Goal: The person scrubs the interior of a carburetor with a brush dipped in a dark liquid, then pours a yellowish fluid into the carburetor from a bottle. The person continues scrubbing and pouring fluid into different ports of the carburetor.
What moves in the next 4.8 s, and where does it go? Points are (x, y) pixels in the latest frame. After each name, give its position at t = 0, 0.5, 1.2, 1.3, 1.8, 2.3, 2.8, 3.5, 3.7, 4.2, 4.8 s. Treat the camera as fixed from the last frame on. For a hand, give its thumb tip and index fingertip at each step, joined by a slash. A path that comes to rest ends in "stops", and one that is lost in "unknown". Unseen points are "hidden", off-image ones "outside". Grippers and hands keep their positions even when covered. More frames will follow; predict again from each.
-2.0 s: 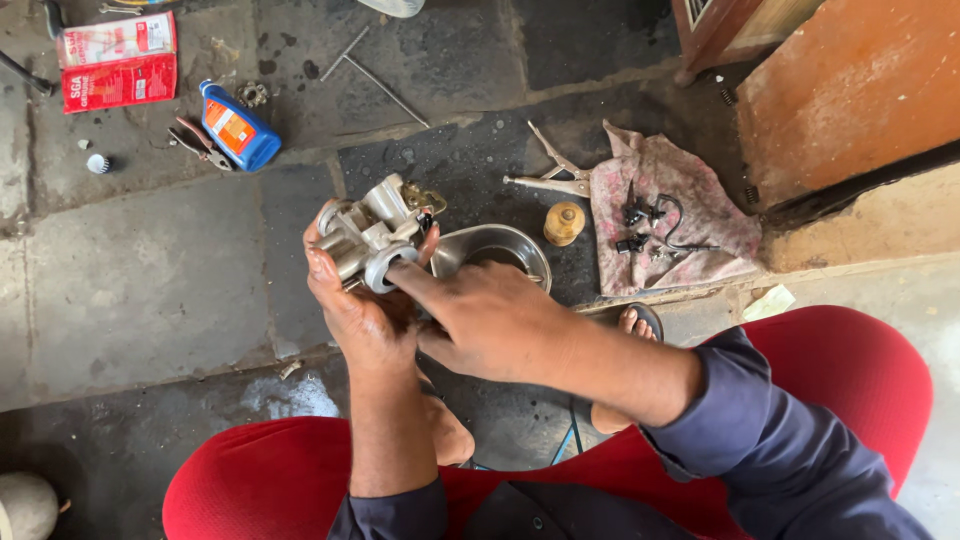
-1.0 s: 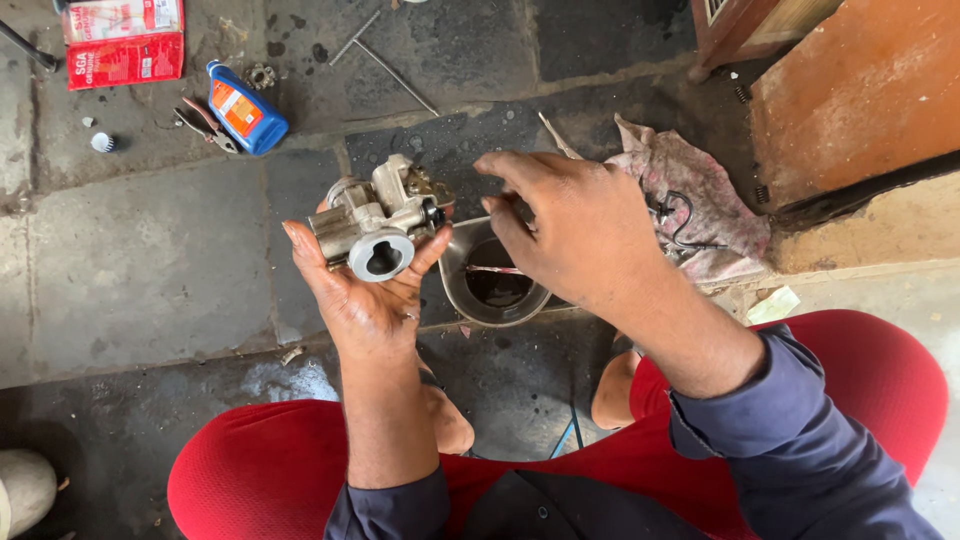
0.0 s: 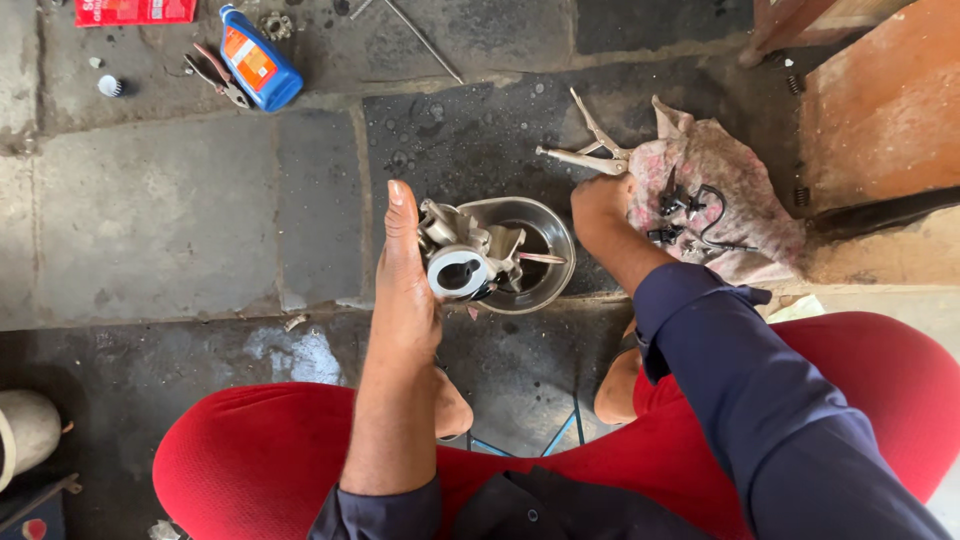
silver metal carburetor body: (465, 252) (485, 252) (495, 253) (495, 253) (497, 256) (492, 246) (480, 226) (485, 233) (483, 232) (486, 230) (479, 227)
yellow squeeze bottle with nozzle: hidden (751, 125) (628, 314) (631, 316) (683, 169) (598, 233) (590, 200) (613, 226) (605, 250) stops
left hand: (386, 193)/(468, 221) (432, 170)/(492, 232) (452, 181)/(501, 225) (452, 181)/(503, 233) (444, 182)/(498, 224) (462, 202)/(464, 219) (495, 215)/(460, 207) (446, 193)/(479, 200) (449, 188)/(482, 198) (450, 188)/(483, 191) (437, 189)/(478, 191)
right hand: (594, 203)/(596, 191) (715, 183)/(718, 152) (576, 360)/(612, 262) (585, 371)/(621, 265) (706, 165)/(663, 178) (598, 227)/(649, 219) (603, 187)/(609, 221) (574, 288)/(614, 197) (563, 307)/(602, 216) (566, 299)/(597, 219) (573, 308)/(609, 226)

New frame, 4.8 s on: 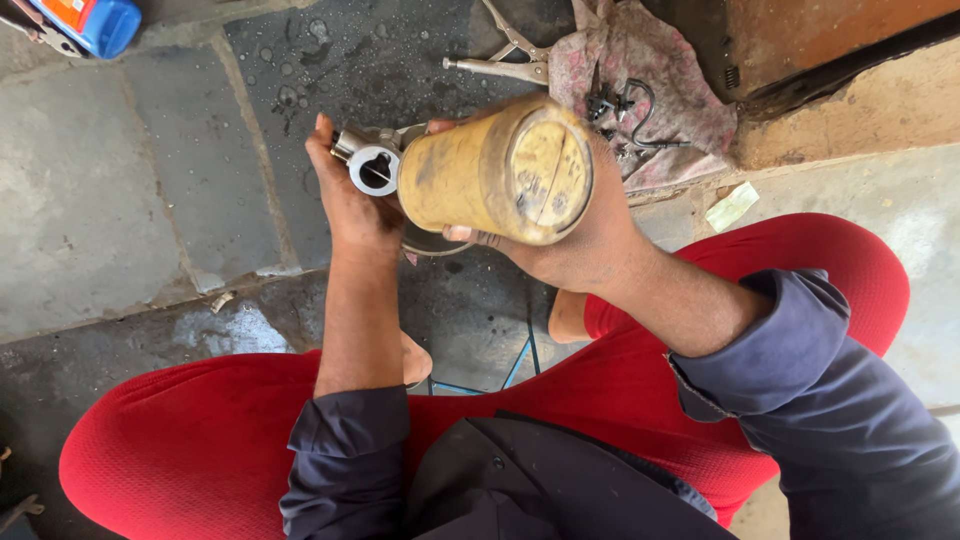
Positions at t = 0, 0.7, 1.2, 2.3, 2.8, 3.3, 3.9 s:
silver metal carburetor body: (372, 164) (367, 160) (381, 156) (392, 158) (413, 171) (405, 139) (408, 146)
yellow squeeze bottle with nozzle: (492, 174) (487, 181) (496, 174) (521, 110) (521, 102) (495, 135) (493, 130)
left hand: (309, 126)/(362, 121) (324, 124)/(394, 118) (324, 120)/(393, 114) (328, 115)/(407, 120) (408, 149)/(394, 144) (417, 156)/(386, 129) (412, 153)/(404, 132)
right hand: (456, 246)/(478, 144) (454, 258)/(480, 148) (457, 246)/(487, 139) (475, 190)/(507, 81) (475, 177)/(498, 94) (458, 206)/(477, 116) (453, 209)/(478, 124)

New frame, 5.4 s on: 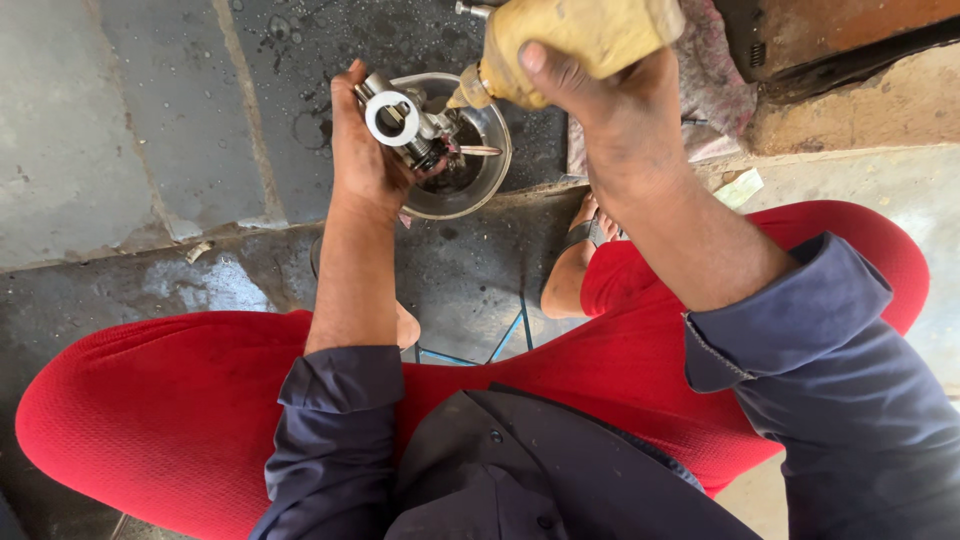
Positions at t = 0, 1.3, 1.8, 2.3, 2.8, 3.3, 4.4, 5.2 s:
silver metal carburetor body: (403, 125) (402, 112) (404, 111) (415, 112) (417, 106) (448, 135) (439, 107) (414, 103)
yellow squeeze bottle with nozzle: (567, 42) (506, 122) (509, 120) (520, 114) (519, 116) (601, 21) (597, 18) outside
left hand: (345, 70)/(404, 78) (355, 76)/(420, 72) (360, 71)/(432, 73) (358, 68)/(423, 72) (361, 63)/(429, 70) (426, 54)/(439, 61) (446, 101)/(421, 103) (374, 75)/(409, 68)
right hand: (527, 59)/(545, 11) (462, 178)/(498, 81) (466, 174)/(500, 82) (472, 170)/(511, 75) (473, 178)/(511, 81) (562, 60)/outside (595, 7)/outside outside

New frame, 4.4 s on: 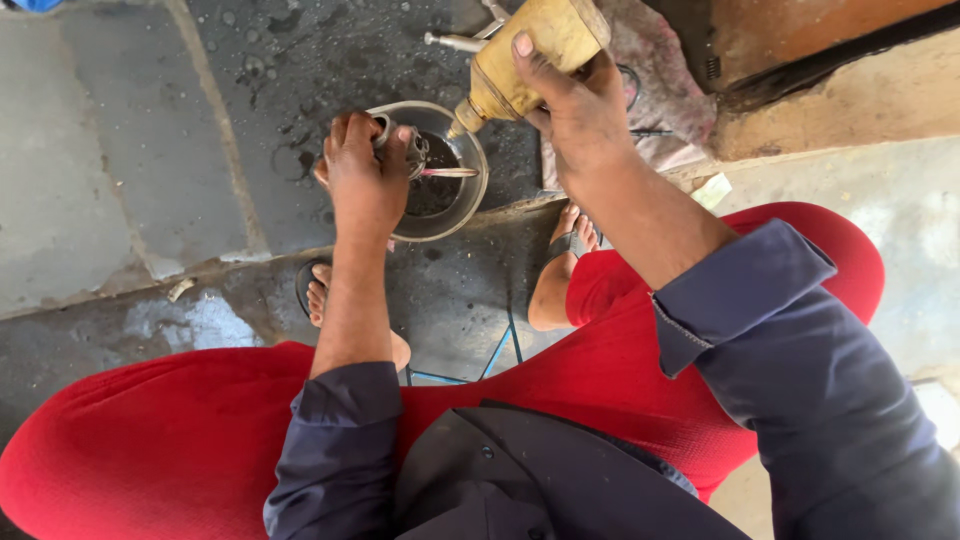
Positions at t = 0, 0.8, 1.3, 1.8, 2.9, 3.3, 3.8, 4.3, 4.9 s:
silver metal carburetor body: (398, 144) (374, 141) (371, 131) (373, 123) (393, 130) (402, 131) (405, 135) (405, 124) (408, 124)
yellow squeeze bottle with nozzle: (530, 57) (540, 34) (499, 122) (480, 167) (493, 141) (499, 129) (492, 139) (502, 120) (502, 120)
left hand: (404, 138)/(381, 141) (333, 119)/(366, 109) (315, 104)/(368, 113) (335, 124)/(368, 112) (416, 137)/(378, 103) (412, 154)/(400, 112) (414, 162)/(405, 119) (414, 146)/(400, 112) (422, 147)/(405, 113)
right hand: (522, 50)/(544, 23) (523, 45)/(540, 3) (467, 201)/(523, 82) (447, 233)/(489, 119) (458, 206)/(513, 92) (458, 196)/(519, 80) (455, 198)/(510, 102) (467, 191)/(524, 62) (465, 198)/(521, 68)

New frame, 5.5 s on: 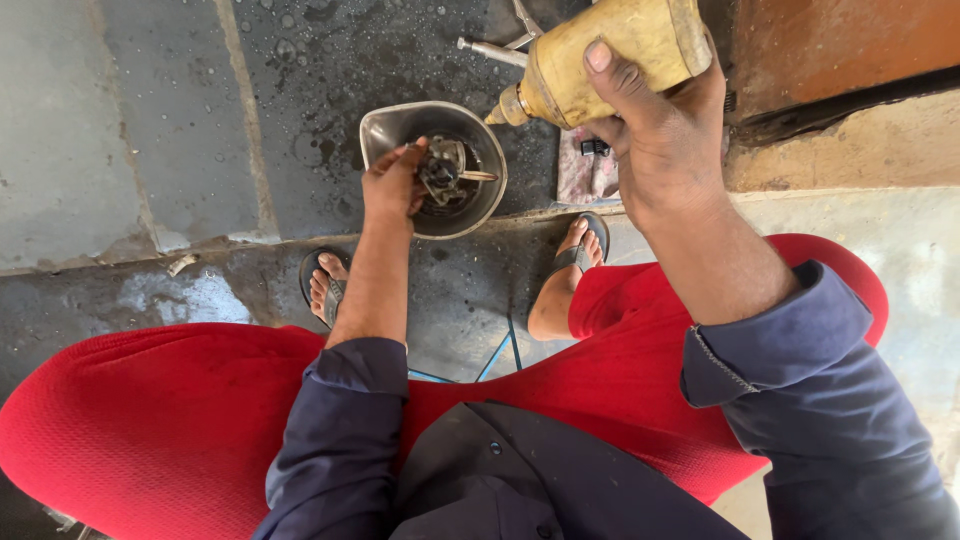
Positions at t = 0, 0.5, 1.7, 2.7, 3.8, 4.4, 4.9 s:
silver metal carburetor body: (441, 170) (424, 153) (443, 112) (470, 100) (451, 84) (473, 92) (484, 99)
yellow squeeze bottle with nozzle: (607, 60) (573, 76) (536, 94) (642, 30) (524, 248) (527, 231) (524, 229)
left hand: (422, 145)/(414, 151) (397, 138)/(420, 153) (411, 106)/(448, 113) (447, 97)/(505, 118) (429, 90)/(485, 102) (447, 102)/(502, 114) (464, 114)/(501, 119)
right hand: (602, 56)/(617, 12) (554, 97)/(586, 33) (492, 144)/(574, 54) (591, 87)/outside (518, 304)/(534, 255) (514, 295)/(536, 248) (528, 292)/(534, 258)

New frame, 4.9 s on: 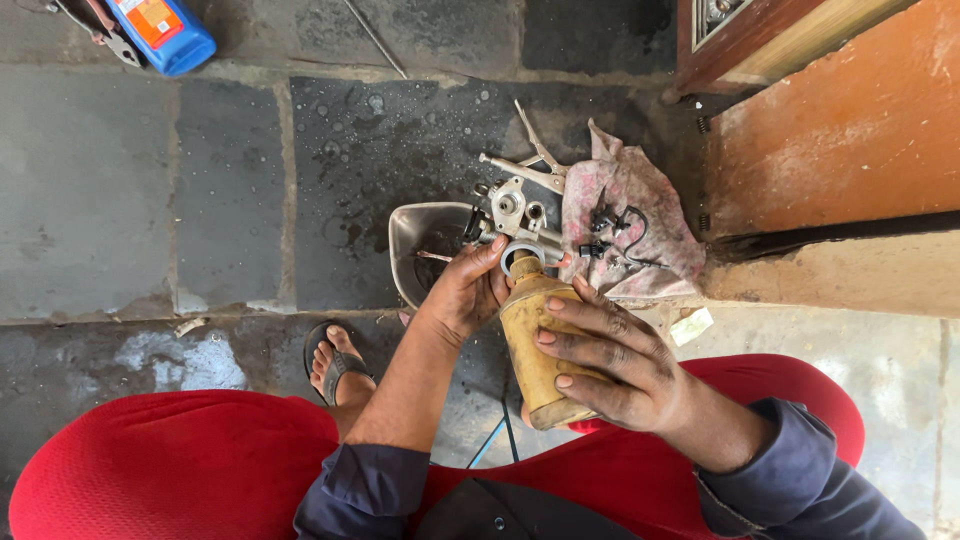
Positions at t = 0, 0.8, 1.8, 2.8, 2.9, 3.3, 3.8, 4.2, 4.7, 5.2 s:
silver metal carburetor body: (514, 228) (512, 237) (454, 252) (443, 234) (436, 229) (470, 203) (479, 203) (434, 262) (653, 154) hidden
yellow squeeze bottle with nozzle: (549, 345) (542, 359) (582, 269) (543, 242) (540, 240) (531, 234) stops
left hand: (497, 240)/(526, 244) (495, 243)/(521, 244) (463, 263)/(443, 226) (438, 253)/(424, 214) (448, 244)/(424, 214) (489, 225)/(455, 174) (337, 232)/(325, 146) (354, 259)/(354, 207) (353, 258)/(348, 214) (371, 237)/(373, 196)
right hand: (556, 405)/(568, 379) (549, 413)/(561, 401) (563, 300)/(620, 238) (522, 203)/(551, 183) (517, 199)/(532, 176) (457, 253)/(488, 175) (451, 258)/(486, 161) (413, 312)/(440, 227) (616, 159)/(678, 149) (648, 202)/(699, 206)

